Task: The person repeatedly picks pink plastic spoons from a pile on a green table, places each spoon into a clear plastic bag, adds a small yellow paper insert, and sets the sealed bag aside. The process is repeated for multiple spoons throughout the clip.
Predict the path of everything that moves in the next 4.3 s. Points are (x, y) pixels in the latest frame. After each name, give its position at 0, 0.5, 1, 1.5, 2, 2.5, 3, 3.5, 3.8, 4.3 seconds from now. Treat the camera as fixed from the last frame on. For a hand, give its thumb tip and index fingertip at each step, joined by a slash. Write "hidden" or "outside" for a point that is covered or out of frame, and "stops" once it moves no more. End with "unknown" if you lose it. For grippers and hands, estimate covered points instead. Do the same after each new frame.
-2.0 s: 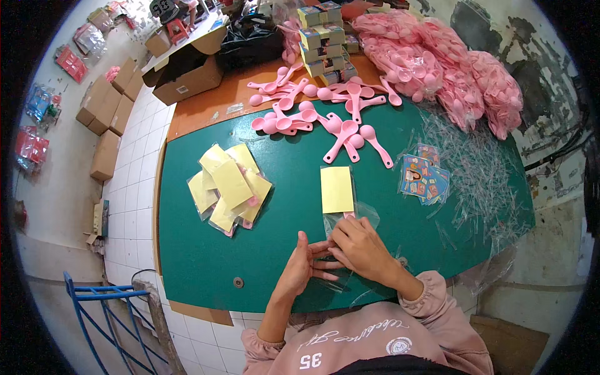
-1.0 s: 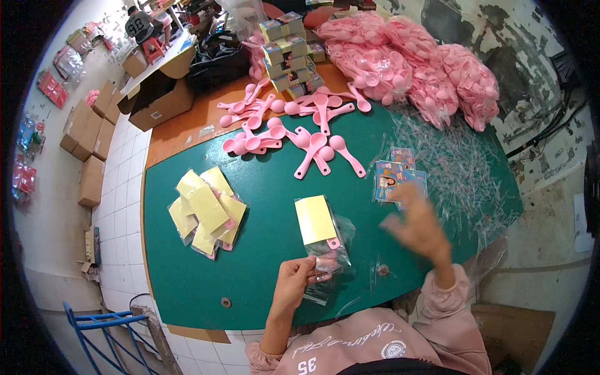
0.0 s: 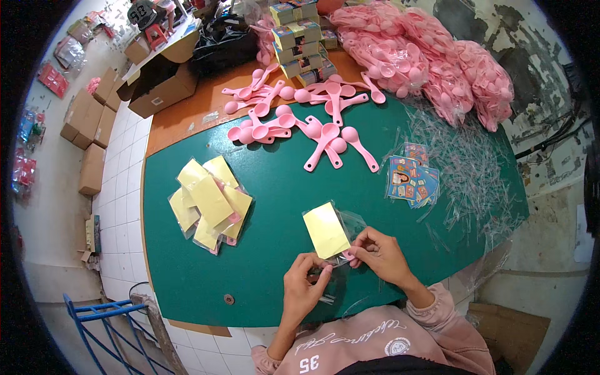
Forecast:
bagged pink spoon with yellow card: (327, 232) (323, 233) (223, 194) stops
pink plastic spoon: (359, 147) (359, 147) (367, 143) (384, 223) (372, 230) (360, 252) (325, 282) (326, 276) (329, 276) (331, 278)
clear plastic bag: hidden hidden (342, 251) (332, 260) (335, 272) (337, 278) (330, 270) (334, 259) (338, 259) (344, 264)
picture card with yellow back: (402, 178) (402, 178) (402, 178) (402, 178) (402, 178) (402, 178) (402, 178) (410, 175) (406, 177) (381, 243)
left hand: (328, 269)/(324, 264) (322, 265)/(315, 246) (327, 239)/(319, 216) (336, 245)/(337, 245) (336, 246)/(338, 242) (343, 246)/(348, 240) (334, 242)/(348, 242) (327, 237)/(343, 236) (336, 240)/(349, 237) (345, 245)/(356, 245)
right hand: (350, 252)/(354, 249) (349, 244)/(346, 232) (378, 155)/(383, 151) (403, 208)/(405, 196) (397, 211)/(398, 198) (370, 231)/(374, 213) (367, 262)/(354, 240) (421, 183)/(426, 169) (429, 182)/(425, 170) (387, 232)/(372, 221)

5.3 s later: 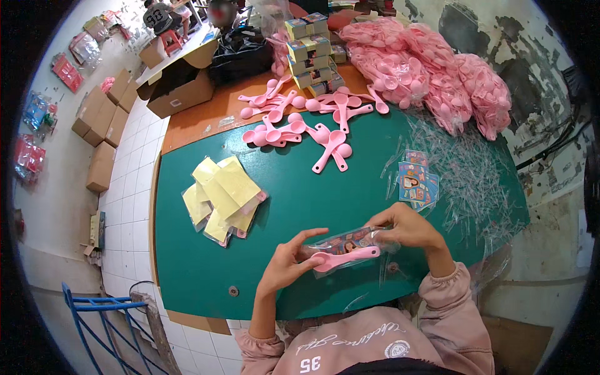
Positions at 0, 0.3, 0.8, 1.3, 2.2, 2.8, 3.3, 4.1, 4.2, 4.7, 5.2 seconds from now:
clear plastic bag: (347, 251) (342, 226) (329, 232) (323, 234) (327, 240) (328, 236) (323, 243) (327, 246) (326, 247) (325, 247) (302, 227)
picture card with yellow back: (345, 245) (331, 220) (326, 225) (319, 227) (322, 235) (325, 229) (321, 234) (325, 241) (324, 241) (323, 241) (296, 226)
left hand: (325, 260)/(323, 229) (313, 251)/(299, 228) (324, 274)/(300, 244) (321, 277)/(295, 245) (327, 276)/(290, 244) (318, 275)/(319, 243) (312, 275)/(323, 258) (327, 281)/(323, 277) (325, 280)/(320, 276) (321, 277)/(320, 262) (305, 253)/(305, 220)
right hand: (374, 239)/(372, 234) (355, 244)/(353, 230) (337, 289)/(336, 279) (333, 292)/(333, 280) (335, 297)/(338, 289) (481, 191)/(479, 181) (352, 273)/(349, 261) (350, 266)/(351, 265) (348, 263)/(352, 262) (348, 262)/(346, 251) (345, 264)/(342, 255)

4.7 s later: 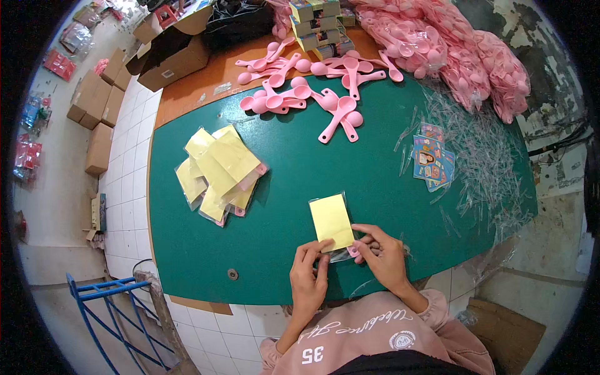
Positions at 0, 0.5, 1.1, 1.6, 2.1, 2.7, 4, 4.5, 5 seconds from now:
bagged pink spoon with yellow card: (236, 156) (236, 156) (173, 146) hidden hidden hidden hidden hidden hidden
clear plastic bag: (332, 226) (307, 203) hidden hidden hidden hidden hidden hidden hidden
picture card with yellow back: (331, 222) (306, 201) hidden hidden hidden hidden hidden hidden hidden
pile of yellow spoon packets: (218, 174) (218, 174) (157, 164) hidden hidden hidden hidden hidden hidden
left hand: (326, 258)/(326, 243) (309, 232)/(310, 196) (195, 159)/(180, 137) (155, 153)/(143, 144) (255, 181)/(245, 140) (399, 230)/(396, 189) (214, 260)/(218, 250) (204, 284)/(197, 274) (228, 285)/(199, 263)
right hand: (357, 243)/(355, 231) (353, 245)/(350, 235) (360, 234)/(356, 230) (362, 233)/(359, 231) (422, 250)/(424, 224) (398, 228)/(401, 195) (519, 132)/(515, 129) (453, 205)/(454, 207) (387, 260)/(399, 278)

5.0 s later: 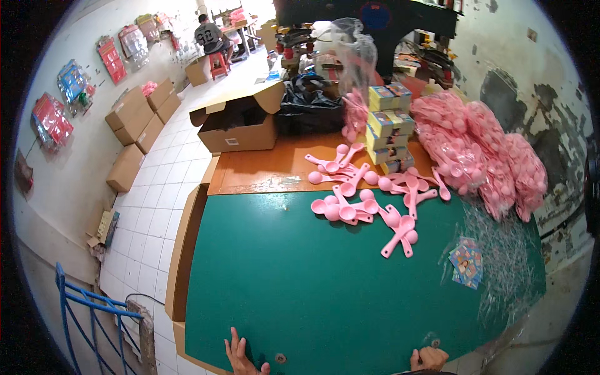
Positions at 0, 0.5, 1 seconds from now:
left hand: (269, 364)/(240, 340) (279, 358)/(249, 333) (283, 355)/(256, 330)

